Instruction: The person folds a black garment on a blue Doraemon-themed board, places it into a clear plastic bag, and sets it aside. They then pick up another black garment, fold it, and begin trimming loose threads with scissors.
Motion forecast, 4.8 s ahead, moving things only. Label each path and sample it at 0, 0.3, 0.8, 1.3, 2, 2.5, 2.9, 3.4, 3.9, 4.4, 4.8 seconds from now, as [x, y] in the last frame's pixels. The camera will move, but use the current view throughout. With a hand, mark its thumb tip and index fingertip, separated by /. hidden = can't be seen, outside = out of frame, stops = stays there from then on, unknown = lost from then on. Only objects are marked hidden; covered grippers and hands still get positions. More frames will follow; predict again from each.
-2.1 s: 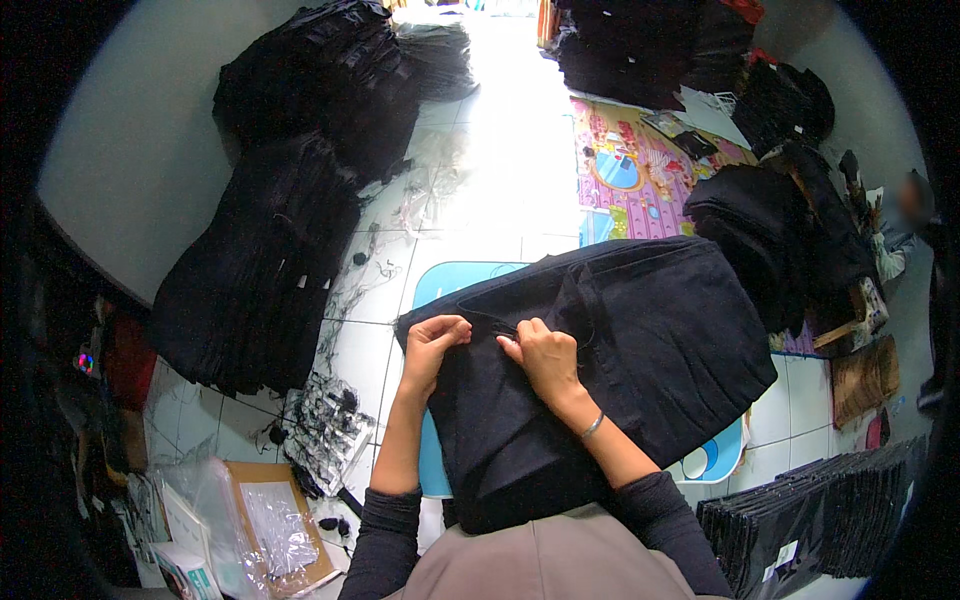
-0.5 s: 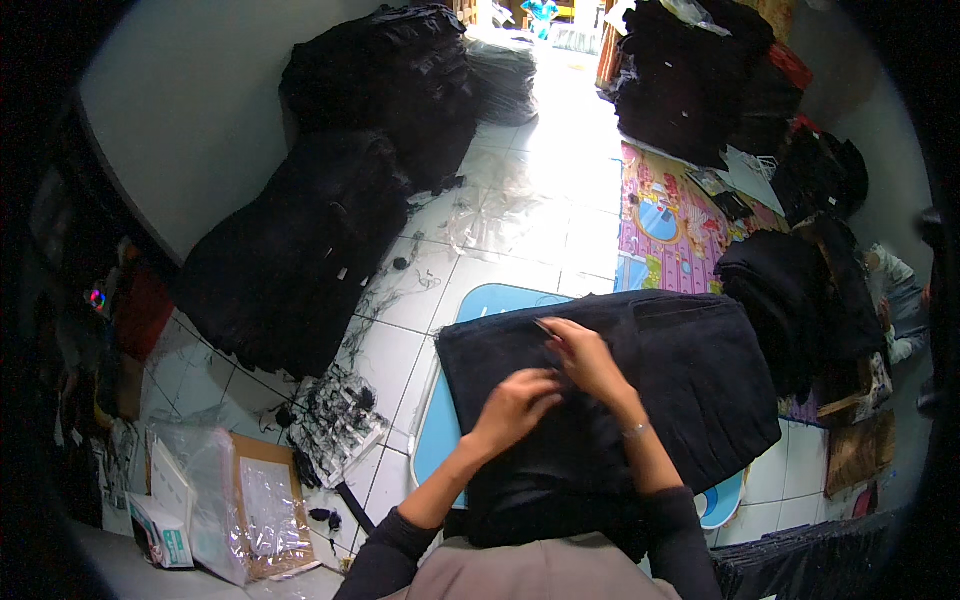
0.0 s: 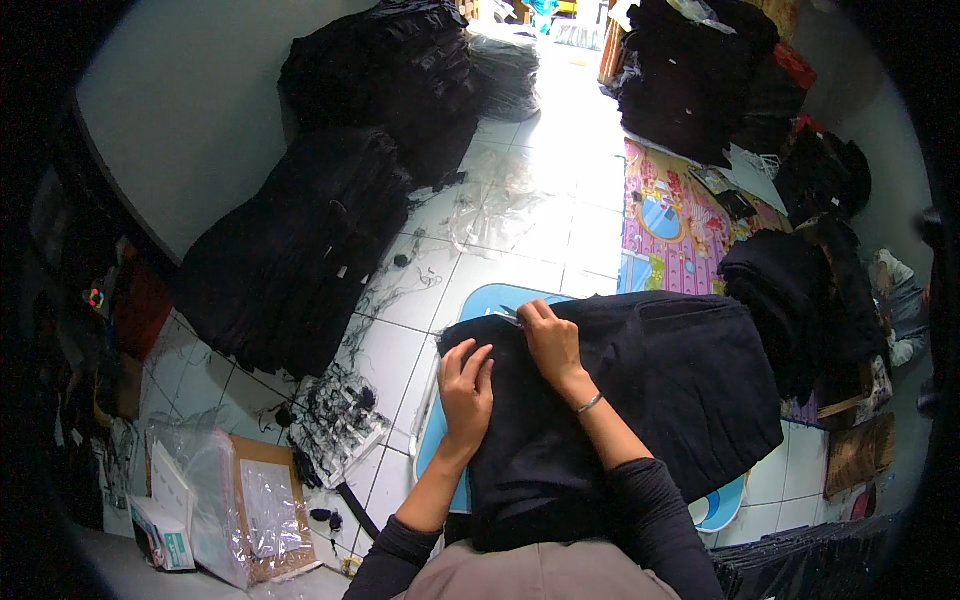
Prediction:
small thread snips: [511, 316] [598, 352] [548, 357] [534, 356] [521, 346] [548, 387] [546, 380] [525, 377] [524, 371] [529, 371] [539, 378]
left hand: [488, 363]/[487, 350] [518, 376]/[512, 353] [523, 351]/[513, 336] [504, 329]/[506, 336] [504, 322]/[505, 329] [491, 359]/[490, 360] [517, 376]/[517, 370] [506, 368]/[505, 367] [498, 361]/[501, 364] [431, 338]/[437, 336] [458, 362]/[458, 348]
right hand: [525, 321]/[525, 314] [581, 351]/[590, 342] [545, 351]/[547, 354] [529, 359]/[551, 370] [517, 351]/[542, 355] [540, 387]/[555, 385] [539, 382]/[562, 394] [521, 385]/[545, 391] [518, 379]/[542, 384] [520, 376]/[546, 382] [535, 385]/[556, 377]

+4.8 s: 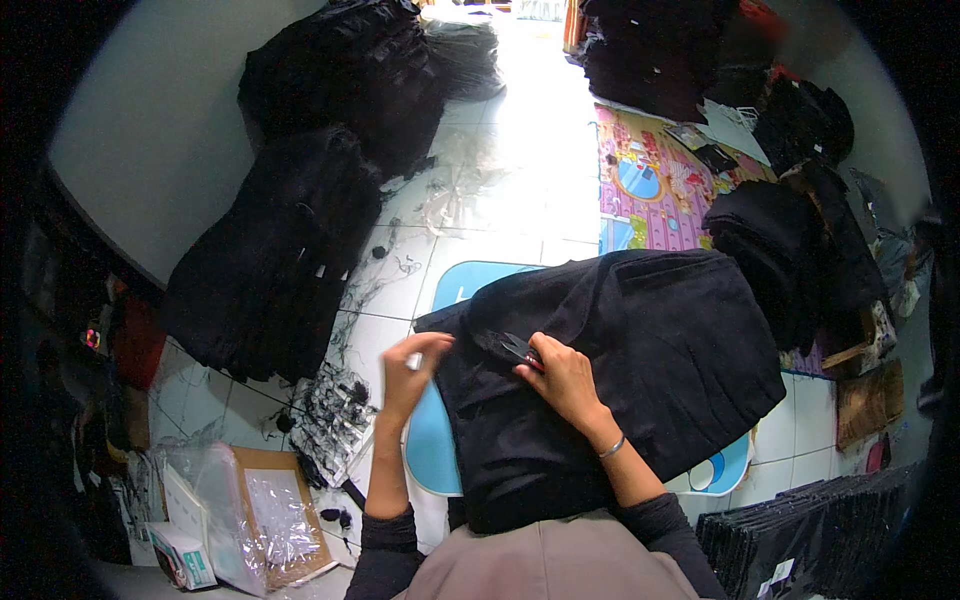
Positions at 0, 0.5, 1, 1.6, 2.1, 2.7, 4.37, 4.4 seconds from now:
small thread snips: [521, 352] [549, 317] [548, 318] [526, 337] [529, 324] [523, 338] [470, 295] [470, 295]
left hand: [437, 345]/[436, 331] [508, 335]/[504, 318] [502, 323]/[501, 320] [507, 328]/[505, 326] [511, 332]/[509, 324] [504, 323]/[501, 322] [558, 408]/[559, 386] [556, 405]/[556, 386]
right hand: [517, 359]/[538, 350] [544, 328]/[560, 321] [542, 330]/[559, 322] [519, 338]/[545, 347] [524, 330]/[545, 341] [517, 341]/[543, 348] [481, 301]/[484, 296] [480, 300]/[484, 294]

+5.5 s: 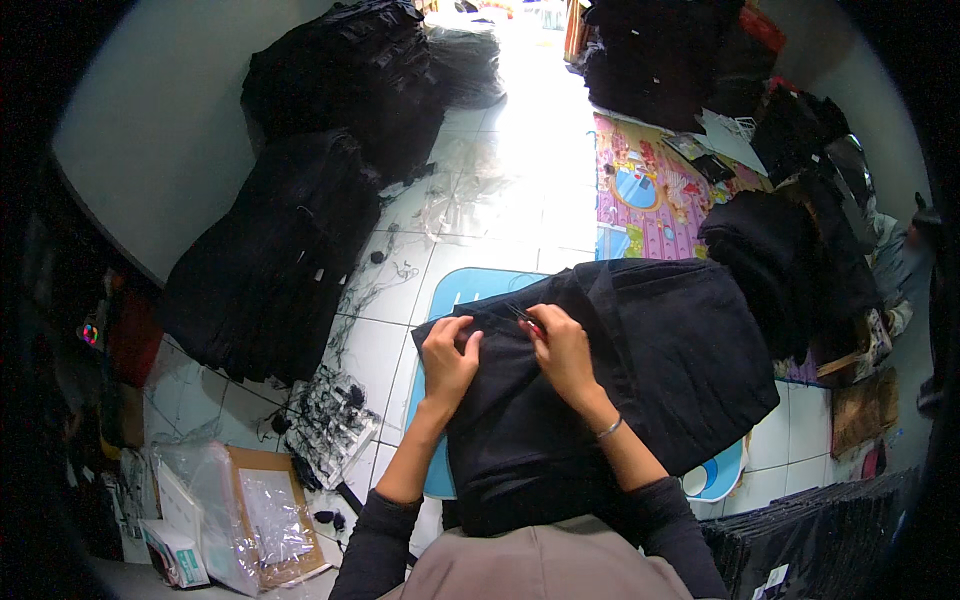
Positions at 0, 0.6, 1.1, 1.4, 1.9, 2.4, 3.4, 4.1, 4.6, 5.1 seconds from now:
small thread snips: [530, 322] [518, 322] [509, 326] [485, 329] [514, 318] [509, 357] [479, 344] [546, 334] [456, 308] [449, 314]
left hand: [481, 337]/[472, 322] [446, 304]/[443, 307] [472, 317]/[470, 318] [462, 317]/[460, 316] [388, 301]/[380, 292] [452, 345]/[459, 322] [435, 334]/[438, 330] [438, 333]/[429, 312] [438, 329]/[434, 320] [452, 328]/[438, 317]
right hand: [530, 325]/[531, 316] [505, 314]/[522, 336] [494, 322]/[515, 336] [480, 333]/[504, 337] [506, 326]/[524, 323] [513, 358]/[514, 349] [472, 351]/[497, 350] [535, 334]/[546, 322] [467, 316]/[463, 305] [460, 319]/[463, 309]

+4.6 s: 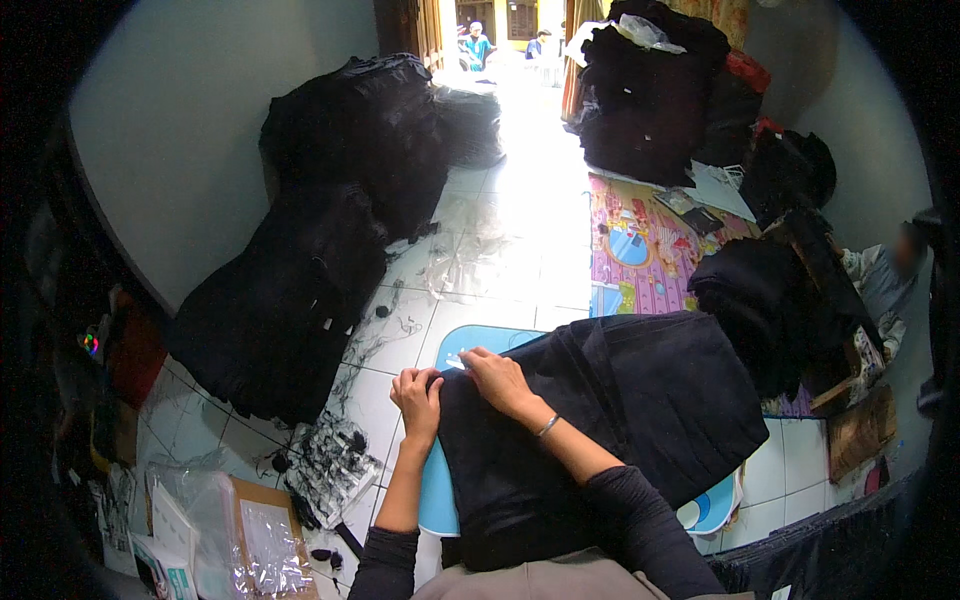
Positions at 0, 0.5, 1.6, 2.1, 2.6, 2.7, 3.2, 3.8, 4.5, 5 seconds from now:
small thread snips: [459, 361] [452, 368] [523, 386] [521, 389] [513, 387] [507, 386] [519, 377] [507, 386] [514, 410] [515, 405]
left hand: [441, 381]/[437, 372] [455, 380]/[441, 370] [495, 384]/[507, 376] [492, 382]/[494, 378] [489, 375]/[491, 374] [489, 376]/[491, 374] [505, 386]/[501, 385] [483, 361]/[483, 364] [487, 400]/[484, 395] [493, 401]/[489, 397]
right hand: [469, 370]/[466, 359] [462, 372]/[465, 363] [522, 384]/[527, 381] [515, 390]/[537, 397] [505, 391]/[527, 398] [500, 390]/[522, 397] [516, 378]/[533, 391] [502, 392]/[526, 395] [525, 415]/[528, 408] [507, 413]/[532, 411]

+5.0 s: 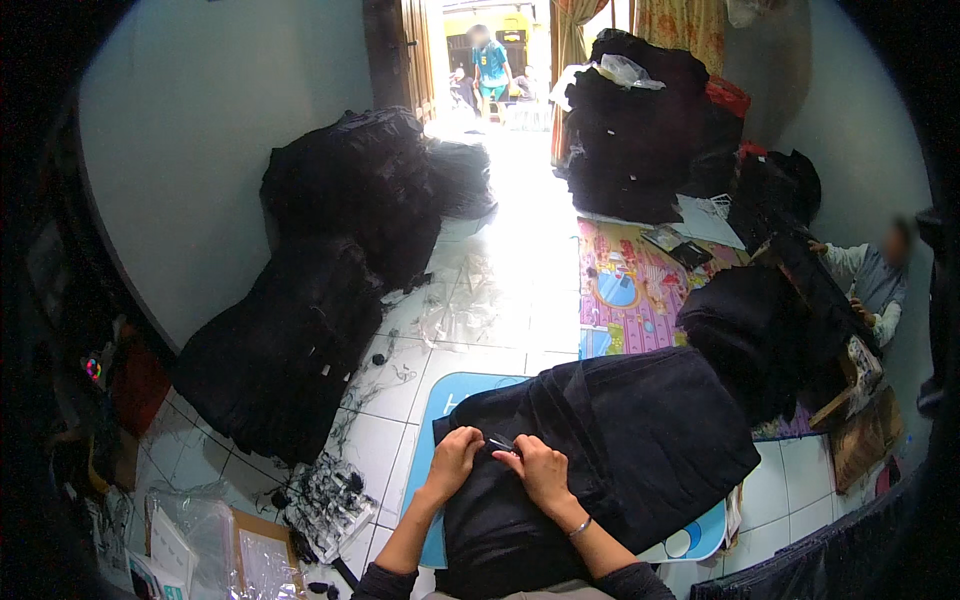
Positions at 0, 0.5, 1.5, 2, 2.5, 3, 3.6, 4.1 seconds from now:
small thread snips: [502, 446] [507, 447] [489, 443] [502, 448] [565, 480] [725, 435] [737, 406] [744, 415]
left hand: [482, 442]/[478, 439] [483, 443]/[482, 440] [472, 435]/[471, 434] [353, 421]/[348, 418] [469, 425]/[462, 412] [525, 493]/[513, 456] [512, 478]/[504, 450] [493, 488]/[472, 460]
right hand: [494, 453]/[520, 451] [501, 450]/[523, 456] [484, 450]/[508, 450] [489, 455]/[510, 446] [548, 485]/[553, 479] [722, 433]/[726, 430] [736, 412]/[742, 400] [741, 422]/[745, 417]

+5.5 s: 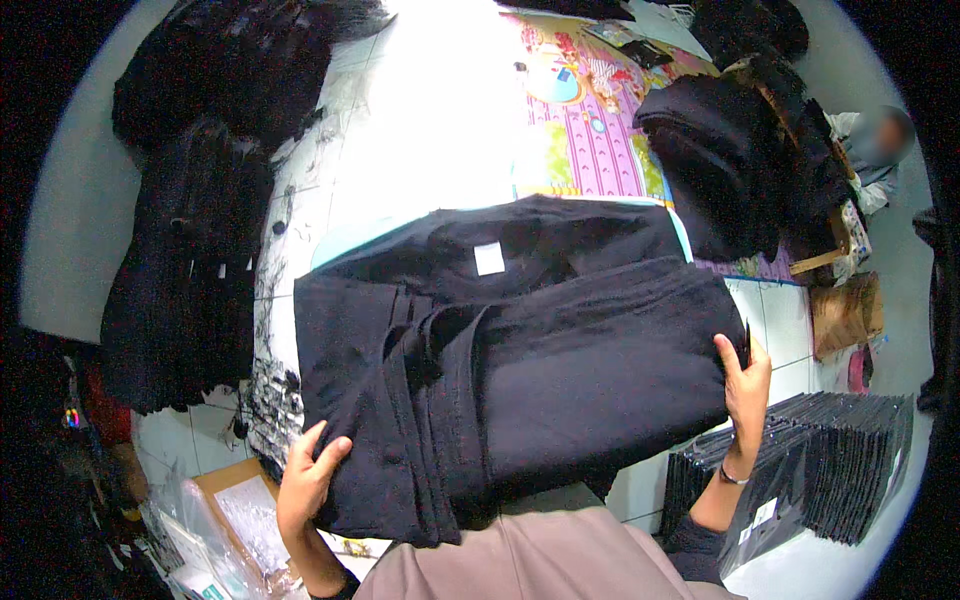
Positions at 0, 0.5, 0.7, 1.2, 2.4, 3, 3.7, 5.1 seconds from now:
stack of black T-shirts: [510, 367] [519, 401] [514, 383] [511, 373] [506, 373] [508, 372] stops
small thread snips: [747, 345] [706, 334] [598, 319] [591, 316] [517, 352] [534, 338] [578, 334] [588, 312]
left hand: [346, 436]/[343, 429] [403, 385]/[394, 364] [526, 349]/[491, 316] [521, 308]/[514, 311] [515, 307]/[501, 332] [524, 313]/[518, 332] [325, 300]/[302, 283] [517, 340]/[520, 335]
right hand: [717, 337]/[717, 335] [711, 344]/[691, 331] [605, 305]/[592, 316] [589, 315]/[595, 331] [510, 362]/[543, 360] [537, 343]/[570, 337] [576, 338]/[577, 319] [580, 325]/[582, 324]

